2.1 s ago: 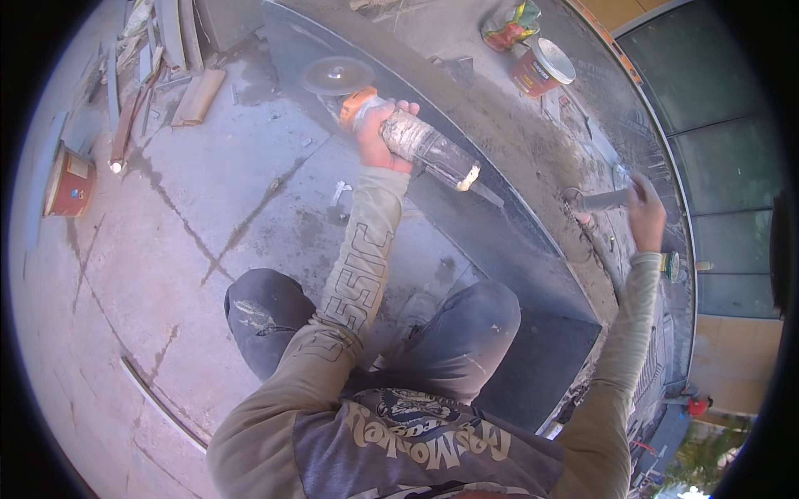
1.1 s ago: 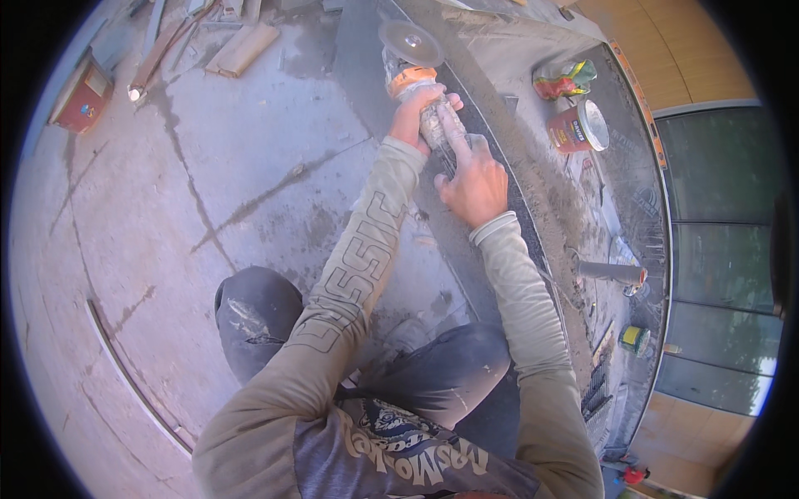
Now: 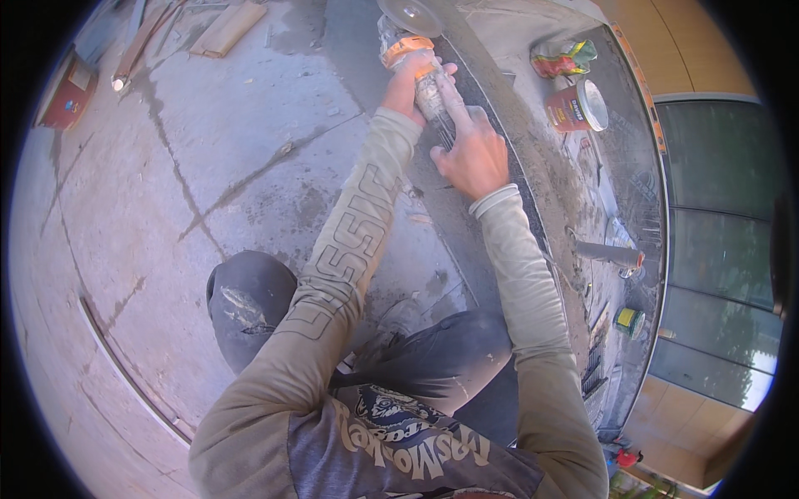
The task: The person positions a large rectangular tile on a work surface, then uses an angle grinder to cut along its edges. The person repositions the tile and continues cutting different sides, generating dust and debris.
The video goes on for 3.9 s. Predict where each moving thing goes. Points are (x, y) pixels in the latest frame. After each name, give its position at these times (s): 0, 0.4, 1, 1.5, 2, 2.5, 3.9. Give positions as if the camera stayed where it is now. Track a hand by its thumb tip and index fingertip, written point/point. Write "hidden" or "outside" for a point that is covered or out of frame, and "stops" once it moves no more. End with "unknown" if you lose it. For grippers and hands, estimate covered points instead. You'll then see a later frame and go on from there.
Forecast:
orange and grey angle grinder: (424, 82) (429, 90) (438, 104) (443, 113) (449, 122) (448, 125) (466, 158)
left hand: (424, 53)/(436, 59) (431, 62)/(442, 68) (440, 73)/(449, 77) (446, 84)/(455, 88) (452, 92)/(461, 96) (452, 94)/(461, 97) (469, 129)/(475, 128)
right hand: (444, 149)/(444, 81) (448, 158)/(451, 89) (456, 171)/(458, 102) (462, 182)/(466, 114) (466, 191)/(471, 123) (466, 192)/(470, 127) (482, 225)/(488, 168)

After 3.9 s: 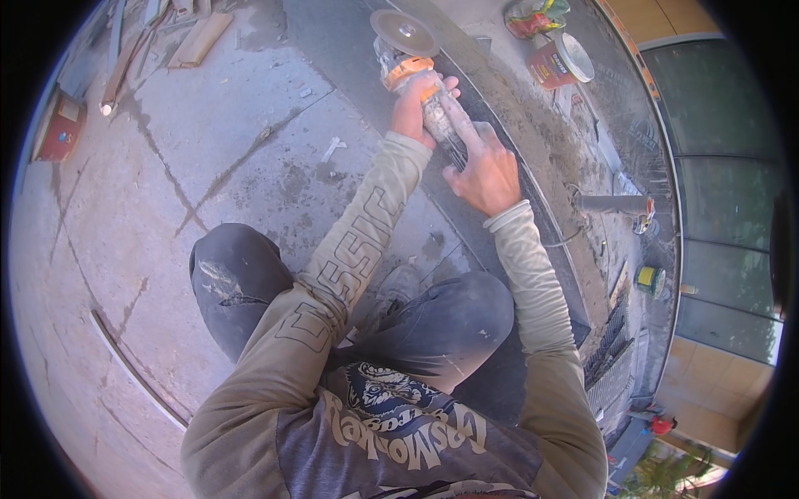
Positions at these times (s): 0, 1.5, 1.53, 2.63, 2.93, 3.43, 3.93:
orange and grey angle grinder: (428, 102) (456, 143) (456, 142) (469, 162) (473, 168) (479, 178) (487, 188)
left hand: (427, 75)/(437, 76) (458, 118)/(464, 115) (458, 118)/(464, 115) (473, 140)/(477, 135) (476, 146)/(480, 141) (483, 157)/(487, 151) (493, 170)/(495, 161)
right hand: (457, 167)/(448, 104) (478, 210)/(479, 156) (478, 210)/(480, 156) (488, 228)/(493, 178) (492, 233)/(496, 183) (496, 243)/(501, 195) (502, 253)/(509, 207)

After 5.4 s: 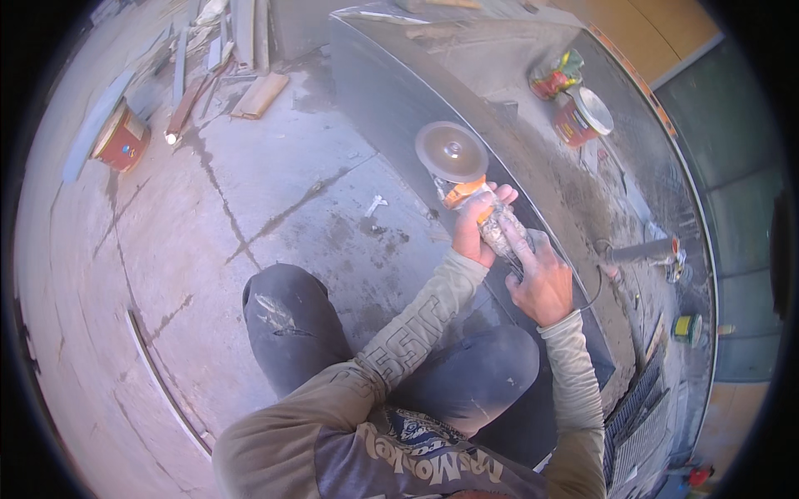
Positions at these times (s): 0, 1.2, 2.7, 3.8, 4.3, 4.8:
orange and grey angle grinder: (484, 215) (333, 30) (327, 45) stops
left hand: (484, 195)/(494, 187) (330, 17)/(342, 30) (321, 30)/(329, 42) stops
right hand: (522, 275)/(508, 225) (379, 71)/(362, 21) (346, 75)/(345, 40) stops

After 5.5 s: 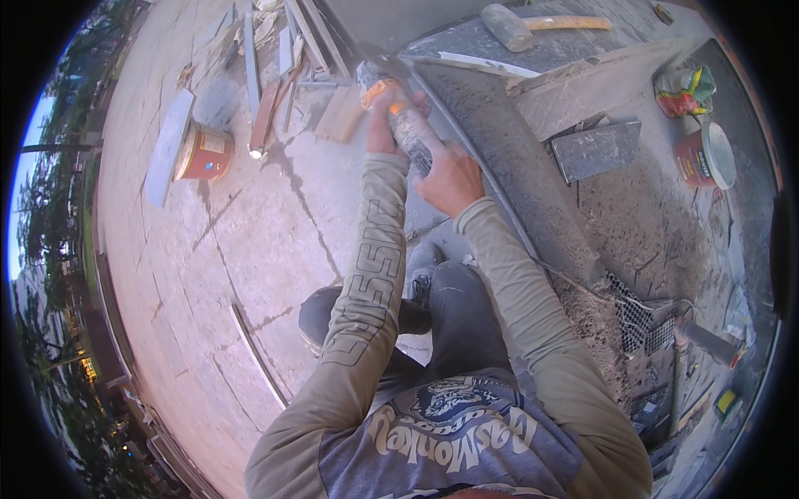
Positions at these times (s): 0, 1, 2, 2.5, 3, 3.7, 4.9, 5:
left hand: (386, 91)/(403, 89) (388, 91)/(408, 92) (384, 95)/(404, 91) (394, 94)/(416, 96) (395, 91)/(415, 94) (380, 91)/(402, 90) (399, 97)/(415, 97) (400, 98)/(417, 97)

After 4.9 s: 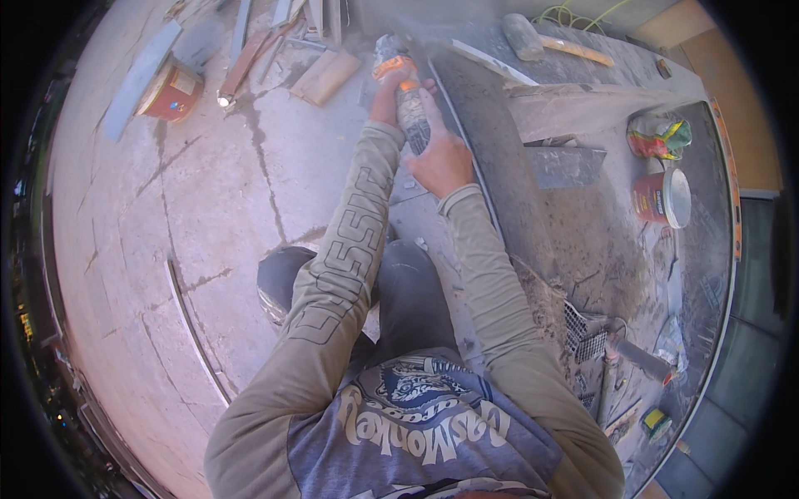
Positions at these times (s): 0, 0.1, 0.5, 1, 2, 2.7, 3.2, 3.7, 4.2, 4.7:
orange and grey angle grinder: (406, 92) (406, 92) (407, 90) (409, 97) (407, 95) (411, 100) (411, 99) (413, 105) stops
left hand: (401, 69)/(413, 74) (402, 70)/(414, 75) (402, 71)/(414, 75) (403, 76)/(416, 79) (405, 76)/(418, 80) (405, 76)/(421, 84) (404, 76)/(419, 81) (407, 82)/(420, 86) (410, 84)/(422, 86) (412, 87)/(424, 90)
right hand: (413, 153)/(427, 93) (414, 154)/(428, 95) (413, 156)/(430, 94) (414, 163)/(432, 102) (414, 160)/(430, 102) (418, 164)/(432, 106) (417, 160)/(430, 104) (420, 170)/(433, 109) (422, 172)/(435, 111) (424, 176)/(437, 114)

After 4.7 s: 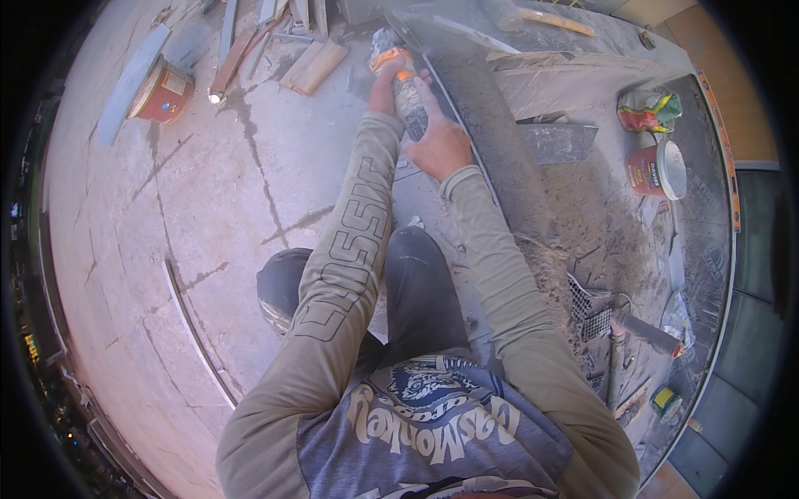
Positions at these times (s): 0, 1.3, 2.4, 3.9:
orange and grey angle grinder: (403, 81) (410, 96) (418, 119) (419, 129)
left hand: (398, 60)/(410, 64) (403, 74)/(417, 78) (412, 96)/(426, 99) (407, 97)/(425, 98)
right hand: (414, 143)/(422, 82) (422, 162)/(432, 99) (429, 186)/(442, 124) (430, 195)/(442, 136)

